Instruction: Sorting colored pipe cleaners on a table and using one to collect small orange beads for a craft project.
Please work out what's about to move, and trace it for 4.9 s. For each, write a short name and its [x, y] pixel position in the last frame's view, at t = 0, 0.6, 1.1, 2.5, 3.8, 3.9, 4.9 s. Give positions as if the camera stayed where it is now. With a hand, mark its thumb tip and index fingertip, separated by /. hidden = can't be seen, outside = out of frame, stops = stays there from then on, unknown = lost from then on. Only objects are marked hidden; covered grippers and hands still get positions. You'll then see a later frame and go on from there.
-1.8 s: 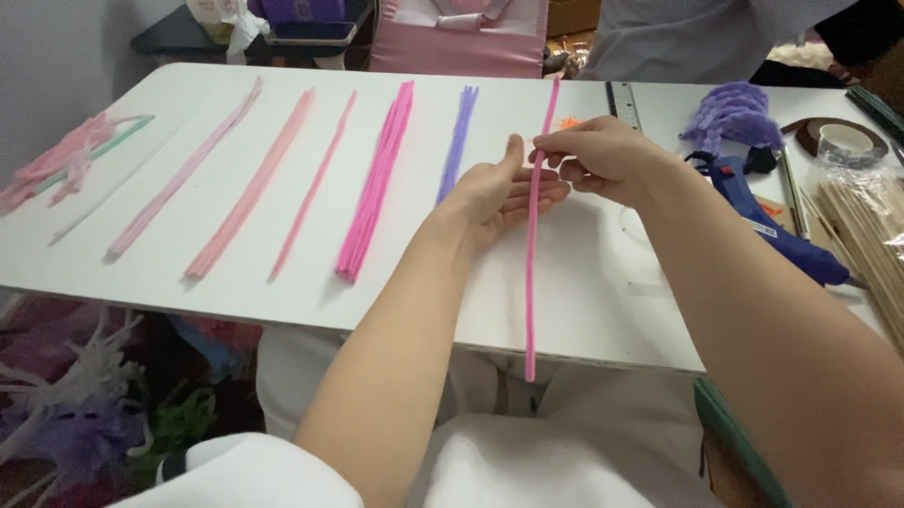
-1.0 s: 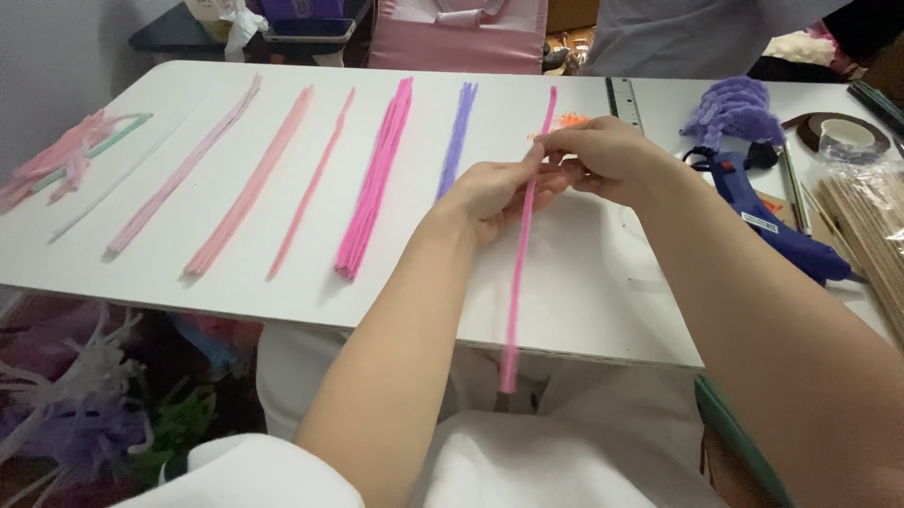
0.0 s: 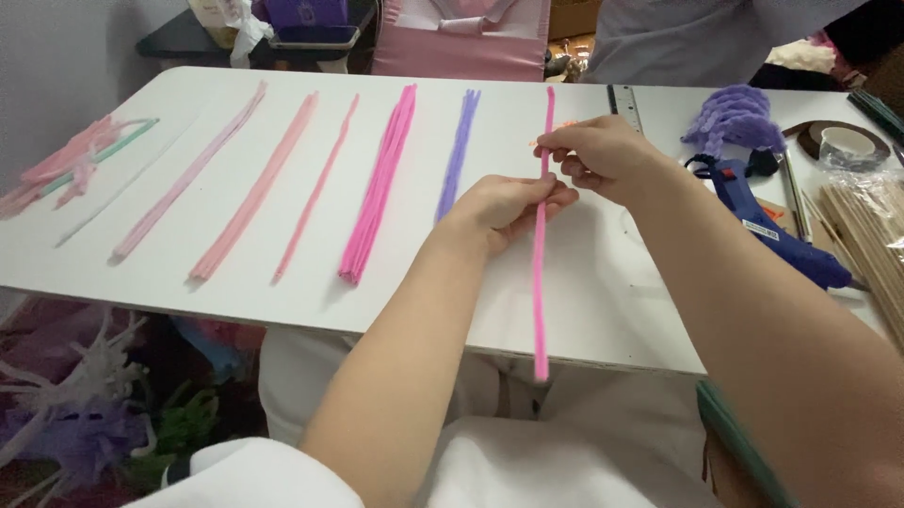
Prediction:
hot pink pipe cleaner: [540, 234] [530, 251] [546, 267] [529, 294] [537, 292] stops
left hand: [552, 174]/[555, 188] [546, 168]/[556, 186] [549, 162]/[559, 176] [539, 147]/[554, 164] [525, 134]/[527, 129] [526, 134]/[527, 129] [531, 128]/[528, 126]
right hand: [547, 141]/[549, 151] [548, 138]/[550, 148] [550, 123]/[552, 134] [534, 130]/[539, 128] [526, 119]/[526, 115] stops

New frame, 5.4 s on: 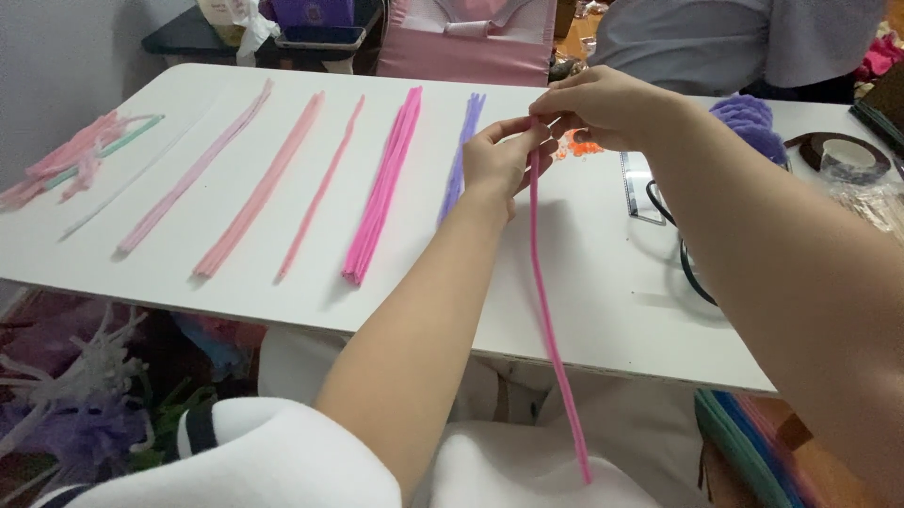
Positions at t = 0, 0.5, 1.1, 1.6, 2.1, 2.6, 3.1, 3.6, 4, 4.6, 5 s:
hot pink pipe cleaner: [541, 294] [535, 299] [531, 297] [518, 291] [501, 175] [399, 122] [388, 155] [418, 143] [419, 154] [415, 163] [414, 163]
left hand: [543, 128]/[538, 126] [557, 135]/[549, 134] [534, 134]/[540, 136] [536, 130]/[540, 138] [500, 169]/[503, 173] [398, 135]/[403, 139] [392, 141]/[398, 141] [389, 195]/[390, 196] [384, 286]/[374, 224] [383, 277]/[380, 238] [388, 274]/[384, 243]
right hand: [537, 104]/[532, 117] [547, 114]/[546, 126] [537, 117]/[539, 129] [540, 113]/[539, 126] [536, 65]/[535, 82] [469, 69]/[464, 95] [395, 114]/[392, 129] [429, 88]/[430, 109] [425, 114]/[426, 135] [429, 121]/[431, 139] [426, 125]/[426, 140]

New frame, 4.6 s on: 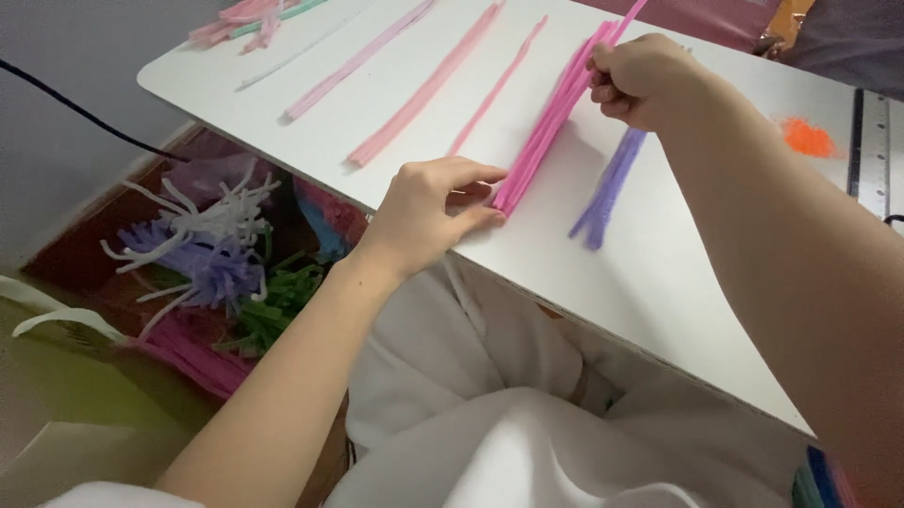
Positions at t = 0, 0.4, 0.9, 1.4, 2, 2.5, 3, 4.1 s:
hot pink pipe cleaner: [569, 96] [568, 95] [566, 95] [565, 92] [565, 105] [556, 109] hidden hidden
left hand: [497, 218]/[508, 173] [504, 216]/[510, 180] [519, 215]/[509, 177] [514, 222]/[527, 181] [504, 215]/[516, 185] [507, 214]/[516, 185] [519, 213]/[521, 173] [264, 103]/[259, 52]
right hand: [596, 49]/[591, 72] [590, 54]/[585, 72] [573, 56]/[570, 81] [563, 69]/[567, 88] [580, 81]/[600, 56] [579, 70]/[577, 65] [558, 74]/[562, 89] [296, 121]/[282, 101]

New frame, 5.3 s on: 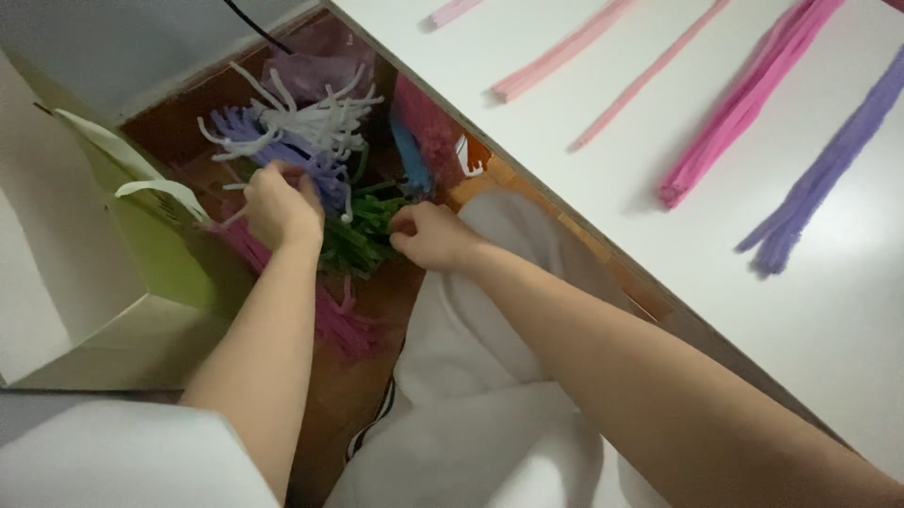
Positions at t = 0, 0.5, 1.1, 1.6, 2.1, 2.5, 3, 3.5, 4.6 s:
white pipe cleaner: [347, 206] [347, 206] [347, 206] [347, 206] [347, 206] [347, 206] hidden hidden [444, 265]
left hand: [307, 187]/[302, 182] [318, 202]/[310, 197] [359, 180]/[357, 180] [318, 164]/[315, 159] [302, 121]/[304, 109] [340, 152]/[342, 153] [360, 227]/[359, 223] [353, 151]/[355, 155] [459, 163]/[481, 167]
right hand: [396, 236]/[396, 225] [397, 235]/[394, 232] [403, 223]/[409, 205] [406, 215]/[402, 213] [408, 221]/[403, 215] [409, 223]/[403, 218] [404, 234]/[404, 217] [402, 234]/[401, 223] [464, 160]/[461, 245]

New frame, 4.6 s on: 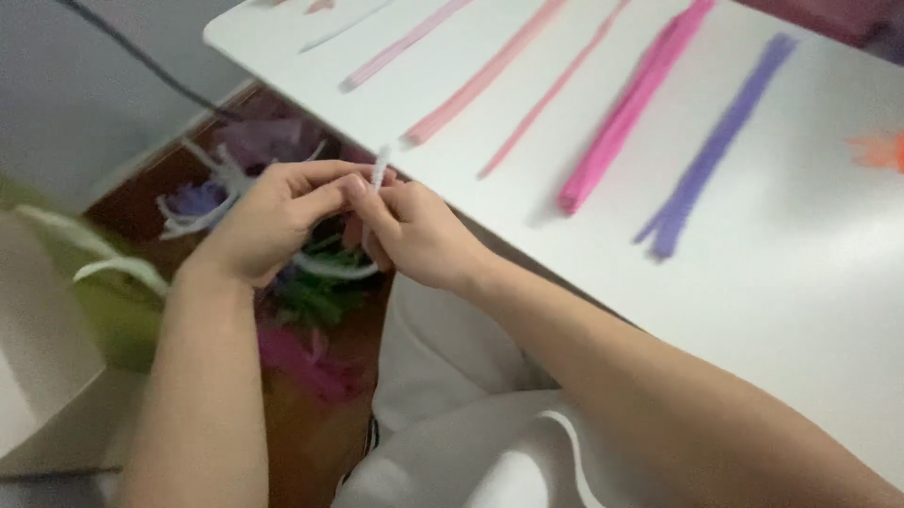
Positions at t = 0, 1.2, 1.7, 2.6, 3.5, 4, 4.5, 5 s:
white pipe cleaner: [346, 270] outside outside outside outside outside outside outside
left hand: [358, 180]/[383, 182] outside [870, 201]/[859, 192] [834, 220]/[822, 210] [832, 222]/[836, 196] [860, 220]/[850, 214] [859, 223]/[846, 221] [855, 225]/[842, 200]
right hand: [353, 177]/[370, 251] outside [892, 173]/[877, 201] outside [888, 194]/[869, 203] [877, 200]/[861, 211] [881, 202]/[870, 216] [878, 192]/[873, 212]

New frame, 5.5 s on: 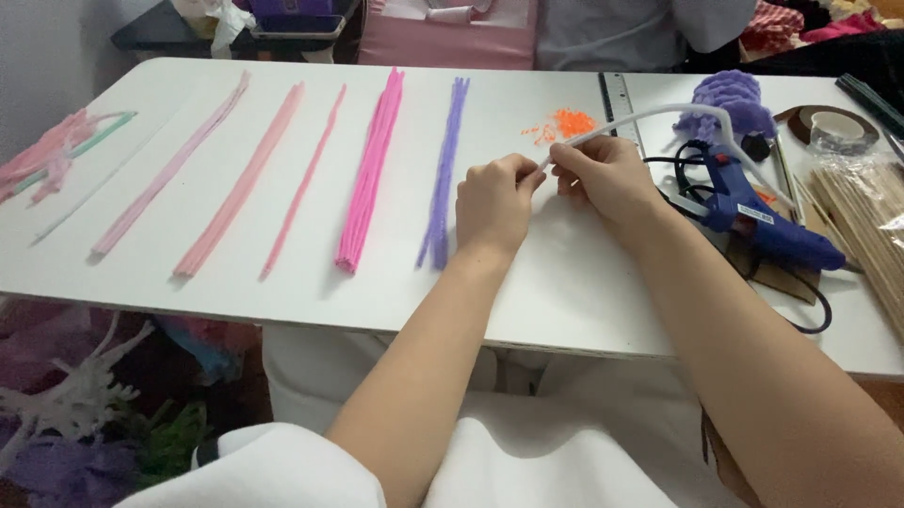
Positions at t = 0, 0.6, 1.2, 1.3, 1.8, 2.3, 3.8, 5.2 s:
white pipe cleaner: [678, 107] [693, 90] [686, 97] [686, 92] [690, 82] [687, 80] [670, 77] [680, 94]

